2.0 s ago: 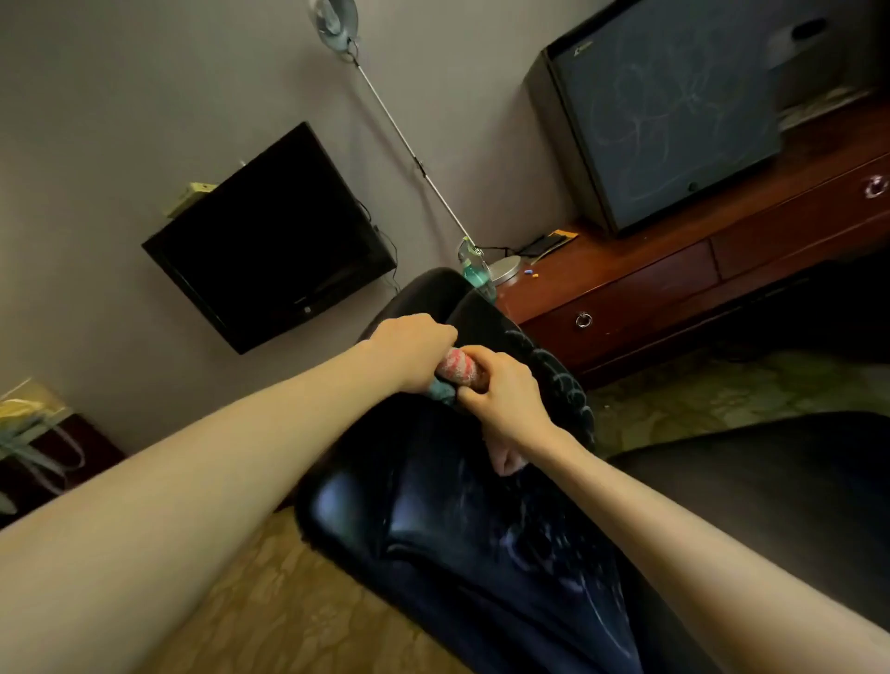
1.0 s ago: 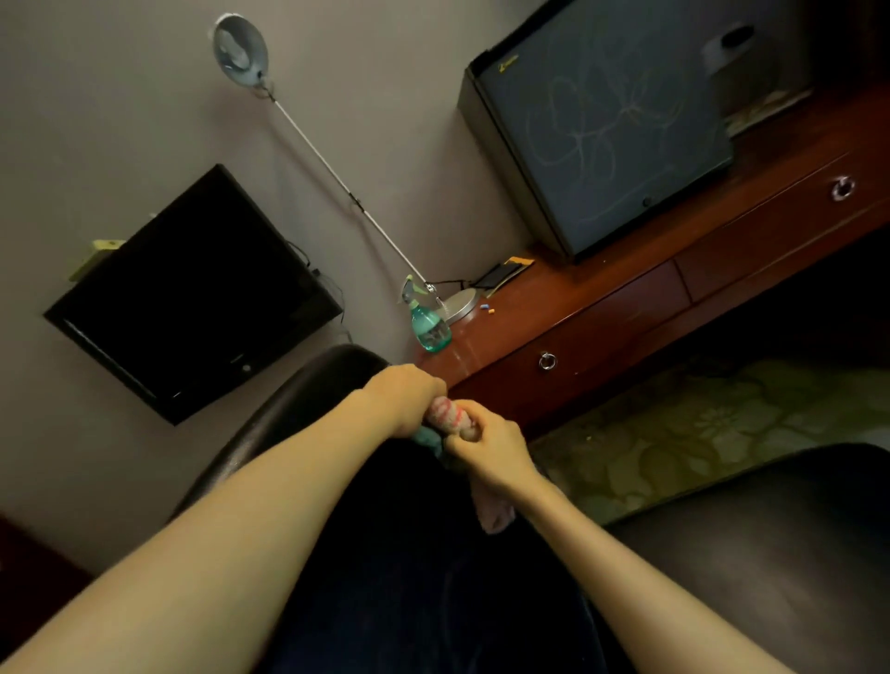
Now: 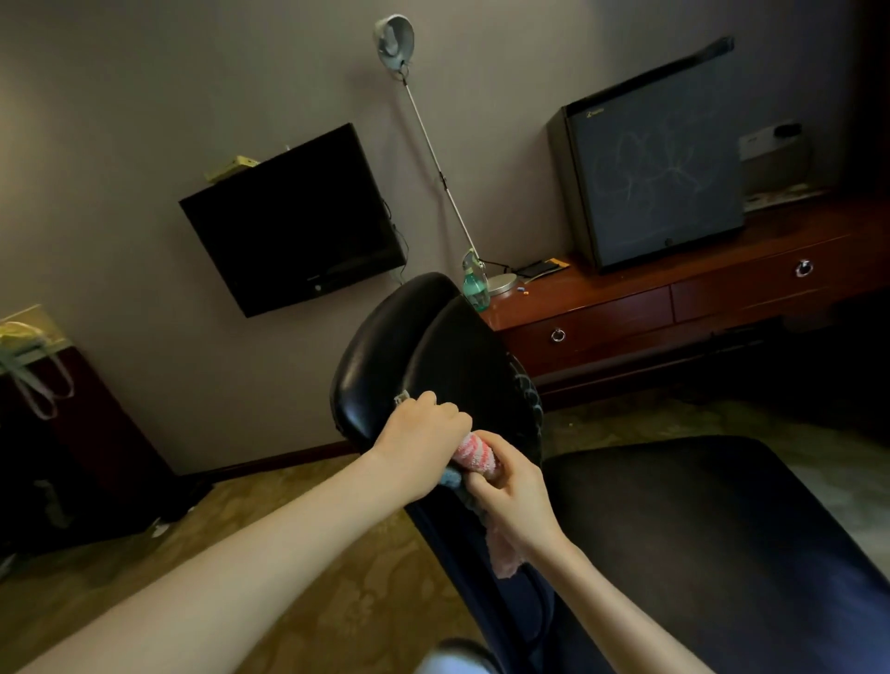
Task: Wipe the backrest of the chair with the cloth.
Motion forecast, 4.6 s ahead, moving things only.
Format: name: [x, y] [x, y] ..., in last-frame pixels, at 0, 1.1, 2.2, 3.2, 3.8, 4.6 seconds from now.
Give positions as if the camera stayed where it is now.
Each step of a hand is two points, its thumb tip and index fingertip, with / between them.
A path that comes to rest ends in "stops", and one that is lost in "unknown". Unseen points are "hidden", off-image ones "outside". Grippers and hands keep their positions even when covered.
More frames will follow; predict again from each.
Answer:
pink striped and grey cloth bundle: [470, 457] [532, 353] [503, 505] [551, 559] [554, 572] [515, 535]
left hand: [459, 466]/[460, 426] [525, 354]/[527, 339] [499, 517]/[499, 470] [555, 542]/[550, 528] [536, 551]/[544, 523] [481, 555]/[506, 523]
right hand: [468, 474]/[459, 434] [528, 360]/[528, 345] [501, 523]/[492, 481] [551, 556]/[559, 530] [537, 575]/[543, 530] [510, 545]/[522, 505]

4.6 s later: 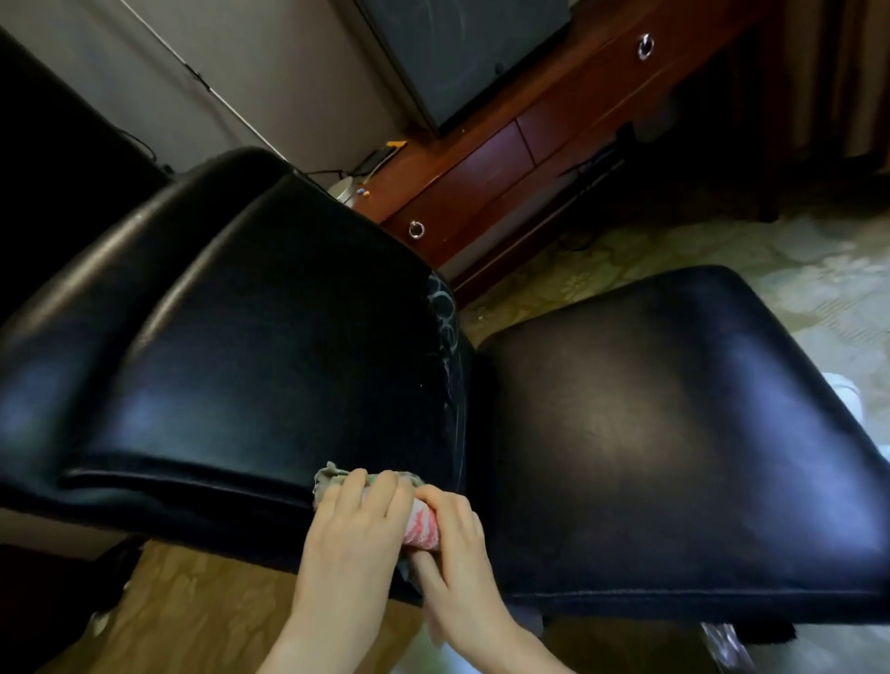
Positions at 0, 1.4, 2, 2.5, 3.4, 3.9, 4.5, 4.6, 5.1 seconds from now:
pink striped and grey cloth bundle: [413, 524] [446, 329] [376, 491] [433, 442] [458, 414] [455, 534] [459, 385] [469, 354] [482, 341]
left hand: [380, 571]/[398, 512] [441, 318]/[444, 300] [365, 505]/[373, 454] [419, 438]/[428, 409] [467, 390]/[466, 383] [436, 518]/[442, 498] [469, 366]/[475, 351] [482, 336]/[487, 323] [486, 326]/[482, 319]
right hand: [412, 541]/[405, 485] [441, 344]/[435, 314] [374, 504]/[363, 458] [430, 458]/[422, 413] [452, 426]/[449, 395] [447, 542]/[432, 506] [456, 380]/[457, 361] [466, 349]/[470, 330] [481, 345]/[477, 329]

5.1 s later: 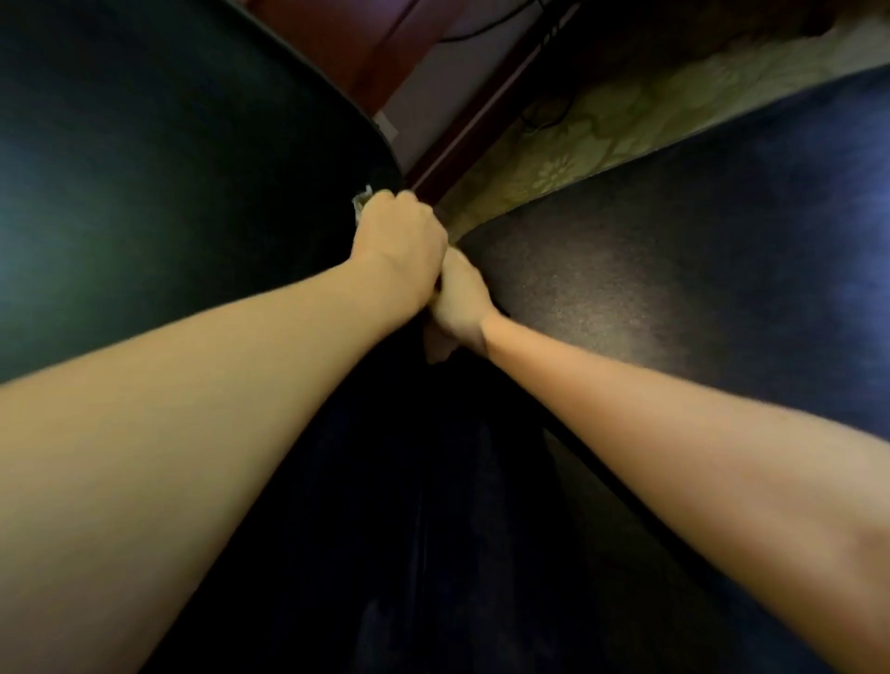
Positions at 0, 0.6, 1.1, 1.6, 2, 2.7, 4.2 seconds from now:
pink striped and grey cloth bundle: [427, 274] outside outside [382, 262] [352, 213] hidden hidden
left hand: [426, 246]/[418, 232] outside outside [360, 223]/[364, 202] [309, 185]/[310, 137] unknown
right hand: [426, 281]/[417, 253] outside outside [405, 301]/[372, 245] [381, 256]/[336, 193] unknown

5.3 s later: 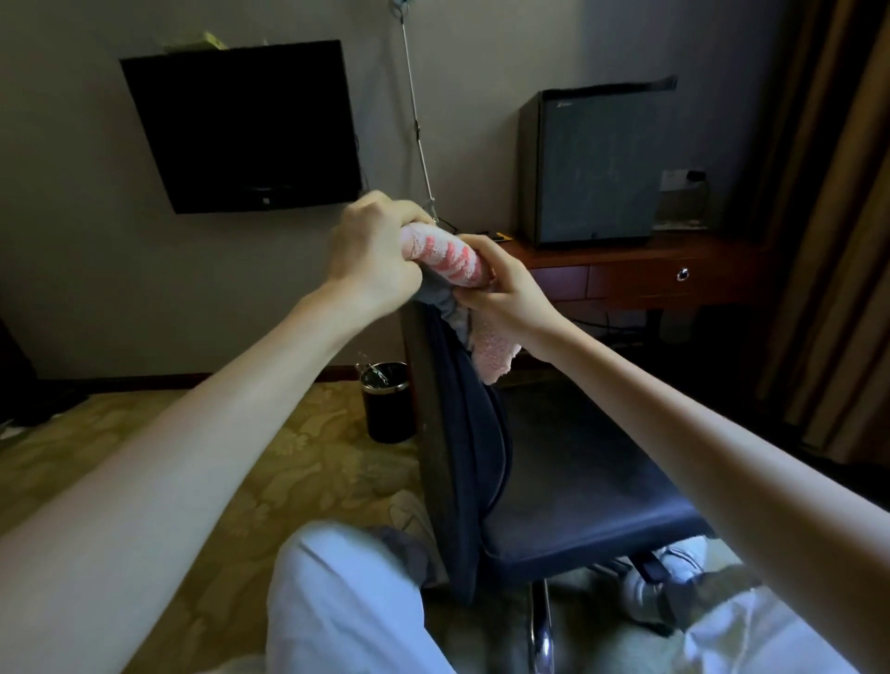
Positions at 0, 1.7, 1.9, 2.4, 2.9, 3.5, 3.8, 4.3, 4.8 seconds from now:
pink striped and grey cloth bundle: [445, 264] [578, 484] [571, 458] [570, 491] [569, 523] [586, 413] [561, 528] [568, 456] [518, 263]
black leather swivel chair: [459, 410] [459, 410] [459, 410] [459, 410] [459, 410] [459, 410] [459, 410] [476, 370] [487, 404]
left hand: [399, 255]/[429, 221] [567, 483]/[551, 477] unknown
right hand: [457, 296]/[447, 249] [563, 498]/[566, 465] [560, 472]/[560, 428] unknown

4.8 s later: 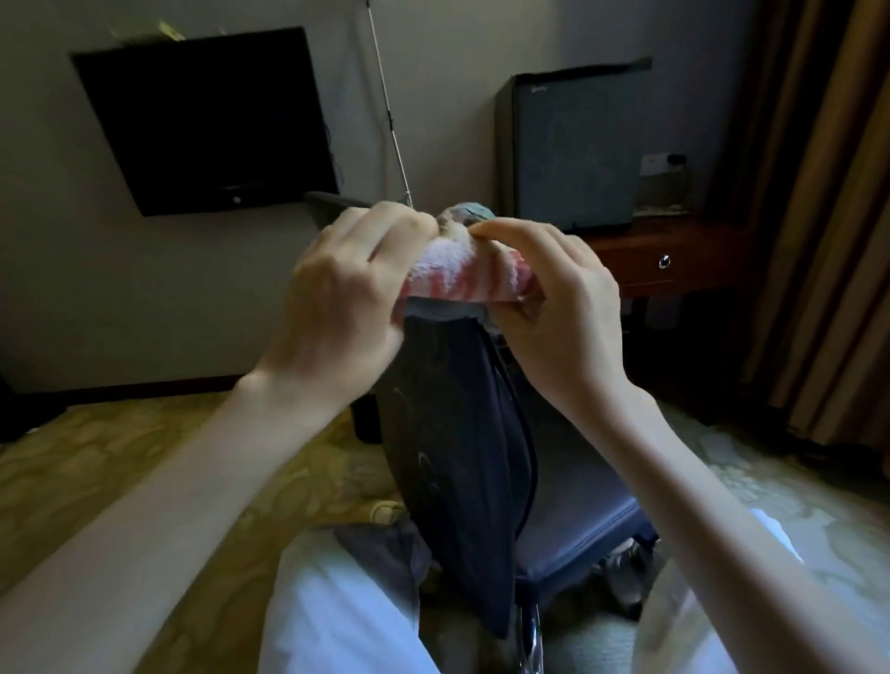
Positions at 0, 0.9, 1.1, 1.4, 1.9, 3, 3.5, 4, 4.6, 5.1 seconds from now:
pink striped and grey cloth bundle: [463, 267] [541, 247] [644, 236] [629, 202] [627, 304] [646, 241] [599, 407] [638, 362] [717, 323] [692, 450]
black leather swivel chair: [445, 417] [460, 358] [462, 349] [490, 371] [504, 363] [511, 370] stops
left hand: [387, 284]/[422, 230] [494, 244]/[505, 209] [581, 223]/[602, 207] [539, 207]/[579, 176] [578, 282]/[588, 289] [601, 261]/[619, 216] [575, 397]/[582, 395] [608, 353]/[619, 344] [672, 309]/[691, 302] [669, 434]/[681, 431]
right hand: [498, 291]/[480, 229] [558, 280]/[555, 215] [661, 266]/[666, 216] [649, 220]/[649, 175] [657, 303]/[644, 282] [668, 248]/[649, 216] [617, 412]/[604, 386] [667, 379]/[650, 335] [745, 327]/[734, 294] [717, 458]/[698, 424]

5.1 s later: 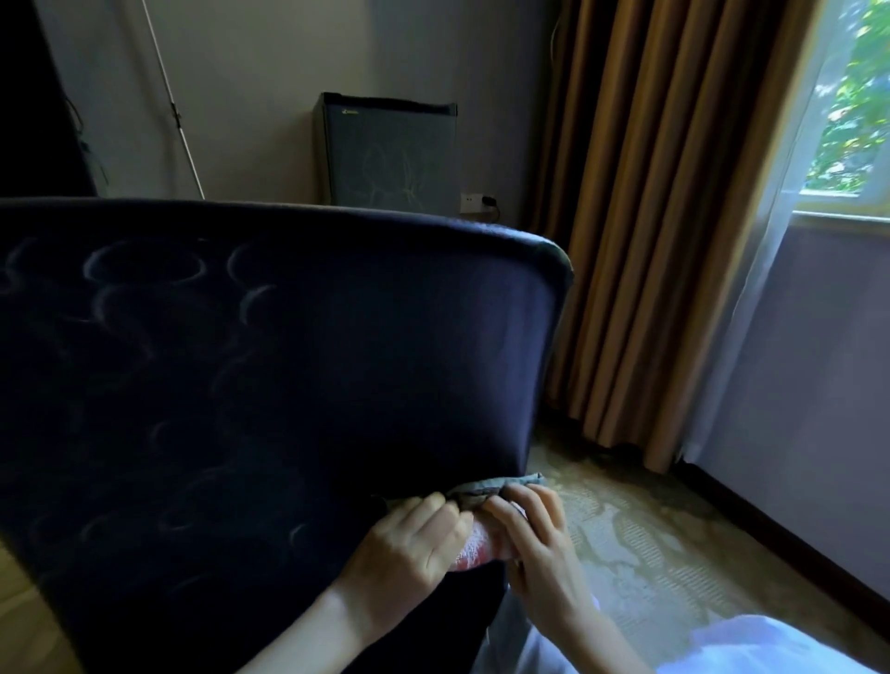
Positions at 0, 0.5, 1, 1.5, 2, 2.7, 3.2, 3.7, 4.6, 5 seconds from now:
pink striped and grey cloth bundle: [480, 525] [506, 277] [448, 434] [421, 559] [176, 268] [248, 509] [297, 510] [147, 267] [30, 355] [45, 408]
left hand: [453, 514]/[469, 504] [447, 245]/[469, 231] [406, 422]/[428, 414] [392, 549]/[409, 546] [28, 232]/[118, 214] [203, 504]/[236, 488] [258, 504]/[279, 500] [40, 252]/[74, 211] outside outside
right hand: [506, 527]/[487, 490] [521, 282]/[520, 230] [489, 436]/[470, 398] [453, 562]/[430, 521] [259, 308]/[215, 224] [313, 511]/[280, 474] [354, 508]/[314, 466] [227, 300]/[190, 221] [127, 371]/[77, 305] [121, 406]/[73, 364]

